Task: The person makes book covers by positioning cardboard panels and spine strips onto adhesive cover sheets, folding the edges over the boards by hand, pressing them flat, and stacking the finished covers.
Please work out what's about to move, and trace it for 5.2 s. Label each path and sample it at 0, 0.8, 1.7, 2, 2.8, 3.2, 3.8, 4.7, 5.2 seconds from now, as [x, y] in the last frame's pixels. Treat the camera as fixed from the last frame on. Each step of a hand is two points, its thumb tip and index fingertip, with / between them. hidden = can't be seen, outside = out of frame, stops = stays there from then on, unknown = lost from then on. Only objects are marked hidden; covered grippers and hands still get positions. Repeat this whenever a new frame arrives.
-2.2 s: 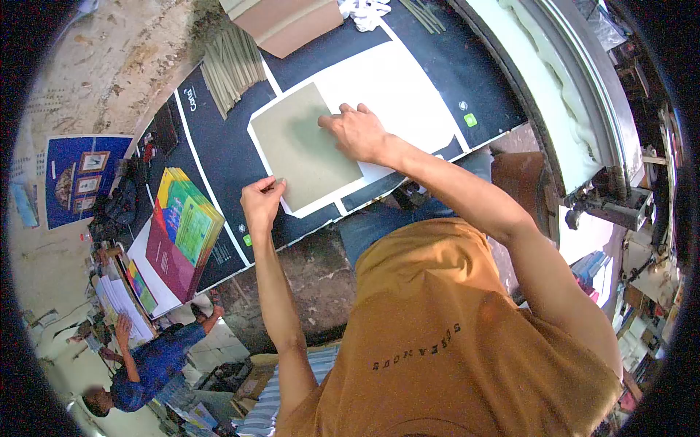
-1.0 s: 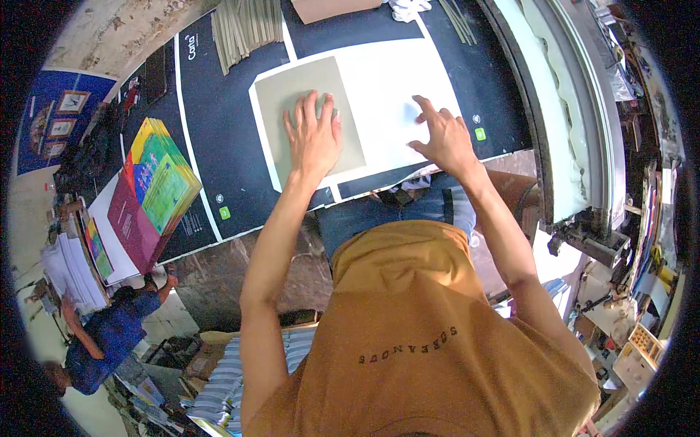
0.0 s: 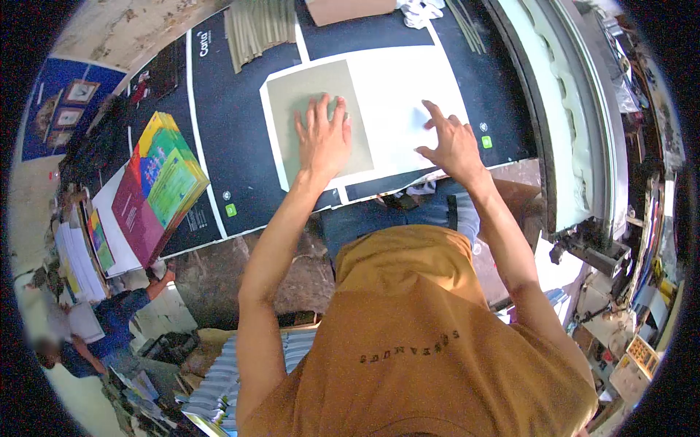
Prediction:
thin cardboard spine strip: hidden hidden [385, 103] [365, 114] [365, 115] [367, 116] [367, 113] stops
left hand: [348, 122]/[340, 102] [191, 83]/[188, 83] [344, 85]/[331, 61] [364, 108]/[355, 78] [368, 114]/[360, 79] [368, 114]/[360, 80] unknown
right hand: [423, 149]/[427, 102] [441, 145]/[454, 117] [392, 149]/[390, 159] [375, 147]/[374, 159] [377, 161]/[377, 175] [384, 197]/[388, 191] [385, 197]/[386, 188] [429, 218]/[432, 213] [463, 209]/[463, 205]

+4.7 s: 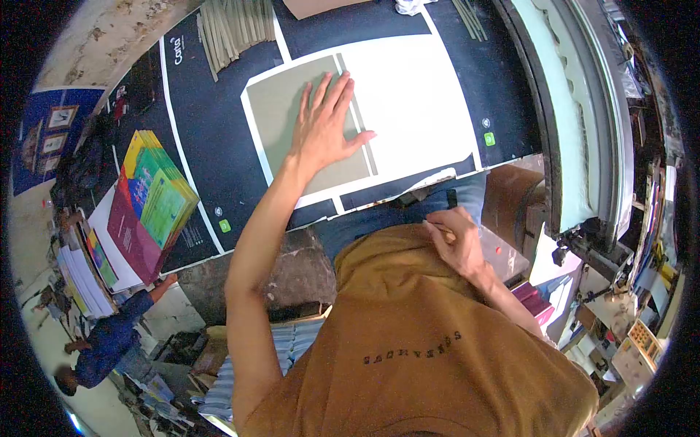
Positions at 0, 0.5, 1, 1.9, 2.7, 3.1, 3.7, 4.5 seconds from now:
grey cardboard panel: hidden hidden hidden hidden [422, 103] [409, 104] stops
left hand: [371, 135]/[350, 81] [376, 134]/[350, 81] [376, 134]/[349, 81] outside [367, 112]/[337, 72] [376, 133]/[361, 91] unknown
right hand: [429, 227]/[432, 221] [464, 215]/[465, 210] [469, 213]/[470, 208] [484, 225]/[487, 223] [460, 96]/[472, 88] [444, 93]/[461, 87] [441, 92]/[456, 92] [439, 94]/[461, 84]

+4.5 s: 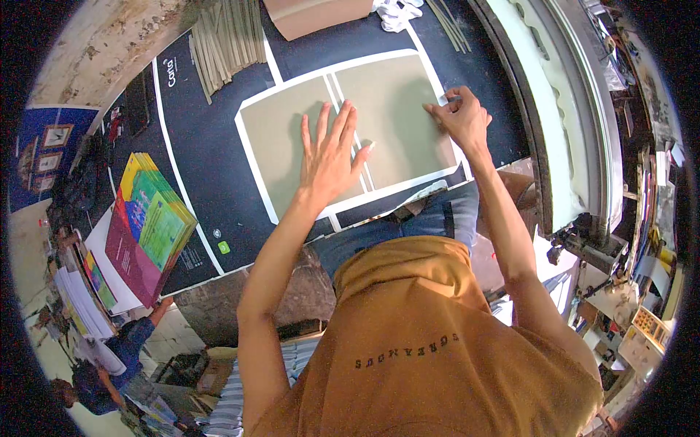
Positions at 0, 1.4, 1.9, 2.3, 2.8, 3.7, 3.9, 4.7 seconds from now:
right hand: [427, 109]/[447, 97] [372, 126]/[375, 91] [373, 124]/[373, 95] [373, 125]/[373, 94] [358, 104]/[357, 74] [361, 105]/[367, 73] [374, 127]/[383, 91] [372, 126]/[385, 90]

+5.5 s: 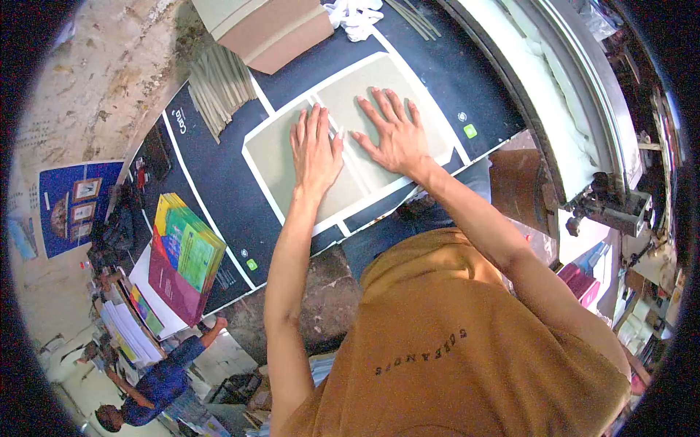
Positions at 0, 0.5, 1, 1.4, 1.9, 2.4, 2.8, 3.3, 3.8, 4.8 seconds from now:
left hand: [340, 136]/[324, 109] [335, 136]/[320, 110] [331, 130]/[319, 109] [358, 169]/[326, 117] [364, 182]/[325, 130] unknown
right hand: [357, 135]/[362, 97] [358, 135]/[362, 97] [358, 135]/[362, 98] [358, 135]/[363, 98] [358, 135]/[362, 97] [358, 134]/[363, 98] [358, 135]/[363, 99] [360, 128]/[372, 92] [351, 106]/[358, 75] [348, 94]/[335, 76]

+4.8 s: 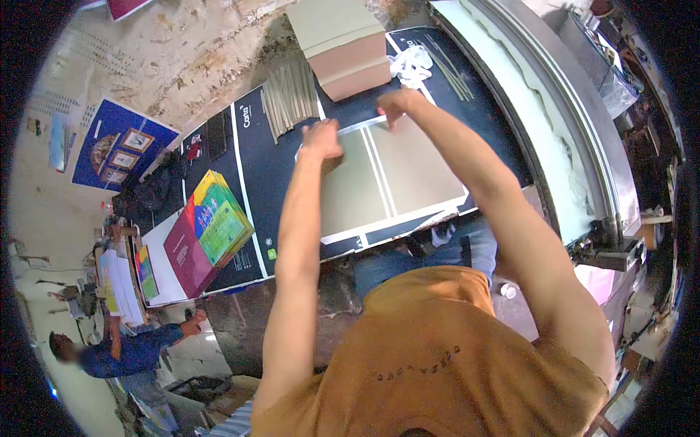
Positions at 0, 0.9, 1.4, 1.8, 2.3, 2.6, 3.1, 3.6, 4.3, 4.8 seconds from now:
left hand: [334, 150]/[334, 129] [349, 158]/[335, 146] [364, 150]/[355, 127] [337, 165]/[322, 147] [338, 158]/[321, 146] [384, 155]/[365, 126] [328, 166]/[312, 148] [347, 161]/[320, 144] [324, 170]/[311, 158] [382, 237]/[380, 220]
right hand: [393, 133]/[385, 116] [389, 136]/[401, 107] [369, 146]/[371, 127] [390, 137]/[398, 110] [404, 134]/[411, 113] [400, 137]/[407, 109] [339, 162]/[360, 125] [398, 137]/[409, 111] [407, 139]/[411, 119] [409, 221]/[385, 197]

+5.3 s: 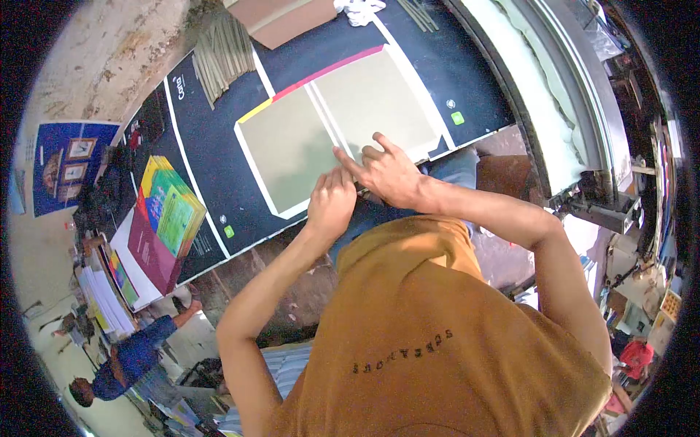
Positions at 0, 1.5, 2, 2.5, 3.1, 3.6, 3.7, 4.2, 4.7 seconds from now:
white-backed printed cover sheet: [331, 130] [339, 118] [330, 120] stops
left hand: [343, 189]/[341, 173] [383, 137]/[379, 126] [386, 136]/[372, 114] [344, 171]/[324, 144] [327, 159]/[315, 145] [307, 165]/[292, 147] [336, 165]/[306, 139] [353, 164]/[320, 136] [374, 127]/[343, 101]
right hand: [374, 184]/[337, 148] [388, 124]/[382, 95] [390, 119]/[379, 96] [340, 144]/[344, 108] [346, 141]/[344, 106] [375, 121]/[374, 92] [375, 118]/[374, 91] [375, 117]/[374, 91] [382, 106]/[377, 75]

